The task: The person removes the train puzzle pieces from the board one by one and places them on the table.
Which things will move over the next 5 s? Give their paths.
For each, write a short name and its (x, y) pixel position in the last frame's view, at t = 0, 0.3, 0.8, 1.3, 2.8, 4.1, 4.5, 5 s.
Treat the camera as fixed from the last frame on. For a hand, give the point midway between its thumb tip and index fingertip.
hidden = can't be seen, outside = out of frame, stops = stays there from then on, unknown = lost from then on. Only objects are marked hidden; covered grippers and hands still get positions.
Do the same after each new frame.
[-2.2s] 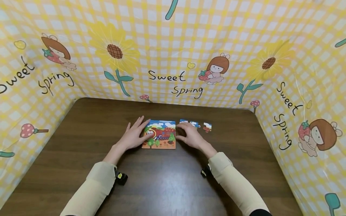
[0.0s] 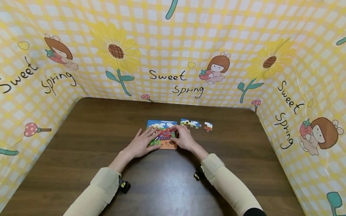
red and green train carriage puzzle piece: (172, 134) (172, 134) (172, 134) (177, 132) (207, 136) stops
right hand: (165, 133) (165, 133) (166, 132) (173, 131) (204, 135) (204, 132) (198, 128) (188, 129)

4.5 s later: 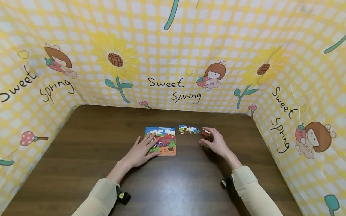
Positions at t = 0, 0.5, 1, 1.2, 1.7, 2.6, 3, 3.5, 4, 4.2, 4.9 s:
right hand: (196, 133) (187, 135) (174, 136) (168, 137) (158, 138) stops

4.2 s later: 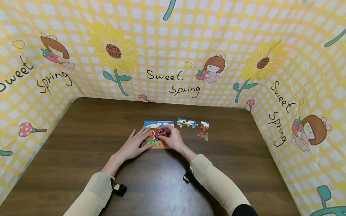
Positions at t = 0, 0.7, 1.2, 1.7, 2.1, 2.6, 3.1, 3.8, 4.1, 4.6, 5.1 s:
red and purple train body puzzle piece: (157, 133) (158, 131) (175, 129) (186, 130) (190, 131) stops
right hand: (154, 132) (155, 131) (171, 128) (182, 130) (187, 131) (189, 133) (188, 134) (185, 130) (183, 130) (175, 130) (159, 131)

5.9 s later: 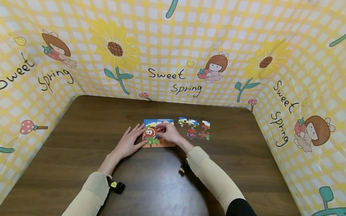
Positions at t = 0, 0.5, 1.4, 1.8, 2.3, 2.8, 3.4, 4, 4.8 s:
train face puzzle piece: (150, 133) (150, 132) (150, 132) (150, 132) (154, 129) (169, 128) (180, 131) (181, 131) hidden
right hand: (150, 130) (148, 131) (147, 131) (148, 131) (152, 129) (167, 128) (176, 130) (178, 131) (164, 141)

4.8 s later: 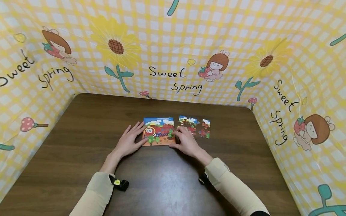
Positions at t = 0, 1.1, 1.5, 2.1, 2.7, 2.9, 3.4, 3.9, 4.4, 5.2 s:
orange corner puzzle piece with cactus: (170, 140) (170, 140) (170, 140) (170, 139) (171, 139) (176, 136) (190, 137) (201, 140) (204, 143) (205, 143)
left hand: (143, 132) (149, 129) unknown
right hand: (164, 139) (163, 138) (162, 137) (161, 136) (165, 134) (170, 133) (184, 135) (194, 137) (197, 141) (198, 138)

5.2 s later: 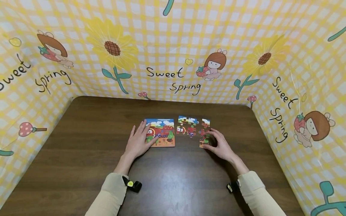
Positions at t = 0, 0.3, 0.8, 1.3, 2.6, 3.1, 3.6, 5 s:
orange edge puzzle piece with green plant: (160, 142) (160, 142) (160, 142) (160, 142) (160, 141) (168, 139) (179, 138) (192, 141)
right hand: (198, 138) (195, 133) (175, 133) (156, 138) (157, 138) (165, 137) (175, 136) (188, 140)

